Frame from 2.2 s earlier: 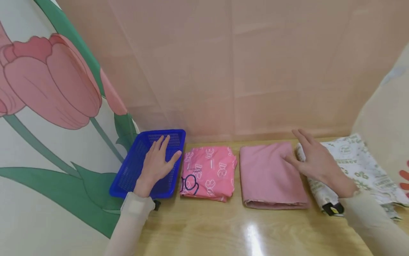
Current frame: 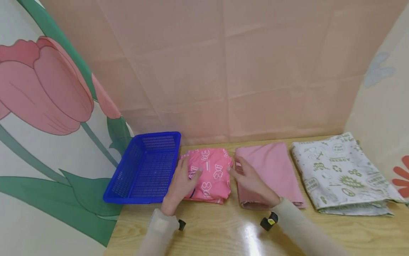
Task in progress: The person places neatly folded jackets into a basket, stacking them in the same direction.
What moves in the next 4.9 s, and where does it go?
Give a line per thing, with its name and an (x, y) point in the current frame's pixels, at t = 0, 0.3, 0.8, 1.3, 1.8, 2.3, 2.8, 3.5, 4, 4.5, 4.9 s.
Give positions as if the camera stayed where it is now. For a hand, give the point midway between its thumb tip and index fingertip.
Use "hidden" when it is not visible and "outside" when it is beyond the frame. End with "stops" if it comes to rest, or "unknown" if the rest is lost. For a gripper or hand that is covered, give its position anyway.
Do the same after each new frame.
bright pink patterned folded jacket: (206, 174) (206, 174) (206, 174) (206, 174) (206, 174) (206, 175) (207, 175) (208, 170) (207, 164) (200, 160) (193, 158)
left hand: (202, 162) (203, 164) (203, 167) (199, 169) (199, 171) (202, 174) (203, 173) (203, 168) (201, 165) (192, 160) (184, 157)
right hand: (238, 161) (235, 165) (230, 170) (228, 169) (227, 170) (227, 171) (228, 169) (231, 164) (230, 159) (223, 156) (216, 154)

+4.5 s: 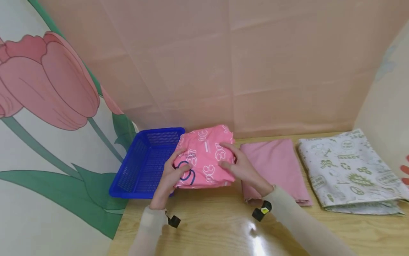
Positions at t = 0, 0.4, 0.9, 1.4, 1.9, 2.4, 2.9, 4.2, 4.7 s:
bright pink patterned folded jacket: (204, 156) (197, 155) (189, 156) (175, 153) (161, 152) (149, 153) (148, 158) (152, 166) (152, 167)
left hand: (196, 157) (188, 154) (178, 155) (164, 153) (150, 151) (140, 152) (140, 155) (143, 150) (147, 149)
right hand: (228, 153) (220, 151) (212, 152) (198, 150) (184, 149) (172, 152) (171, 157) (164, 161) (167, 158)

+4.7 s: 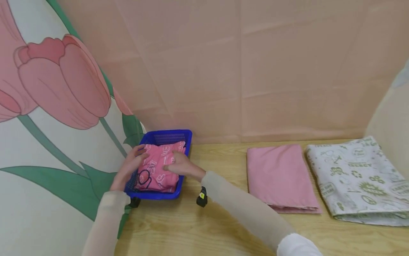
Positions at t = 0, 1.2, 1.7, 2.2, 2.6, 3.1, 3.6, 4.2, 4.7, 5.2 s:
left hand: (154, 149) (168, 154) (180, 152) (191, 153) (200, 154) (211, 156) (220, 156) (234, 158) (244, 160) (251, 162)
right hand: (174, 159) (199, 153) (216, 154) (233, 155) (246, 155) (269, 150) (290, 147) (307, 151) (319, 156) (317, 165)

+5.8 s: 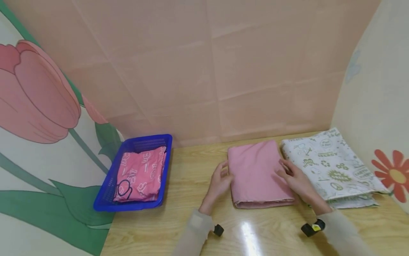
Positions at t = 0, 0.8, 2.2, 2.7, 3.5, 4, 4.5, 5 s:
plain light pink folded jacket: (259, 174) (259, 174) (259, 175) (257, 173) (241, 172) (232, 170) (223, 169) (210, 165)
left hand: (239, 169) (243, 170) (248, 171) (244, 170) (228, 170) (220, 169) (212, 168) (198, 165)
right hand: (286, 163) (284, 163) (280, 166) (279, 165) (263, 163) (254, 161) (245, 160) (233, 156)

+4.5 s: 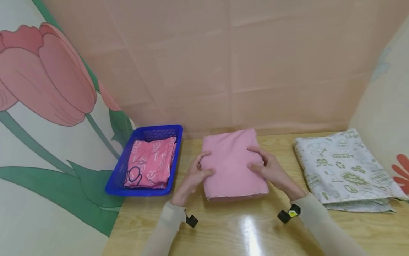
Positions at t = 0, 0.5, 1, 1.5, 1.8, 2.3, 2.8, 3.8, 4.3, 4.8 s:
plain light pink folded jacket: (233, 164) (220, 159) (208, 157) (191, 158) (184, 158) (171, 158) (162, 156) (151, 154) (150, 158) (149, 159)
left hand: (221, 162) (207, 158) (195, 156) (178, 154) (170, 155) (157, 155) (149, 152) (137, 152) (136, 155) (135, 156)
right hand: (256, 156) (244, 151) (232, 148) (216, 148) (208, 150) (196, 150) (188, 148) (174, 150) (172, 154) (172, 154)

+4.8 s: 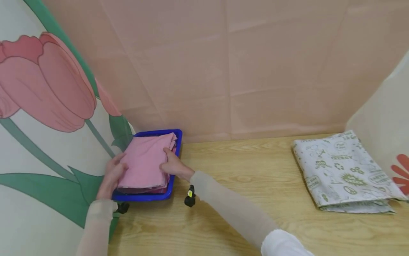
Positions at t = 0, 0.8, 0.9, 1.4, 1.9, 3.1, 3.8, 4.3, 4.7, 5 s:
left hand: (132, 159) (139, 154) (140, 154) (152, 153) (165, 152) (192, 149) (210, 149) (224, 151) (235, 154) (247, 156)
right hand: (170, 157) (174, 156) (175, 156) (179, 157) (192, 154) (237, 148) (267, 144) (289, 141) (303, 141) (314, 141)

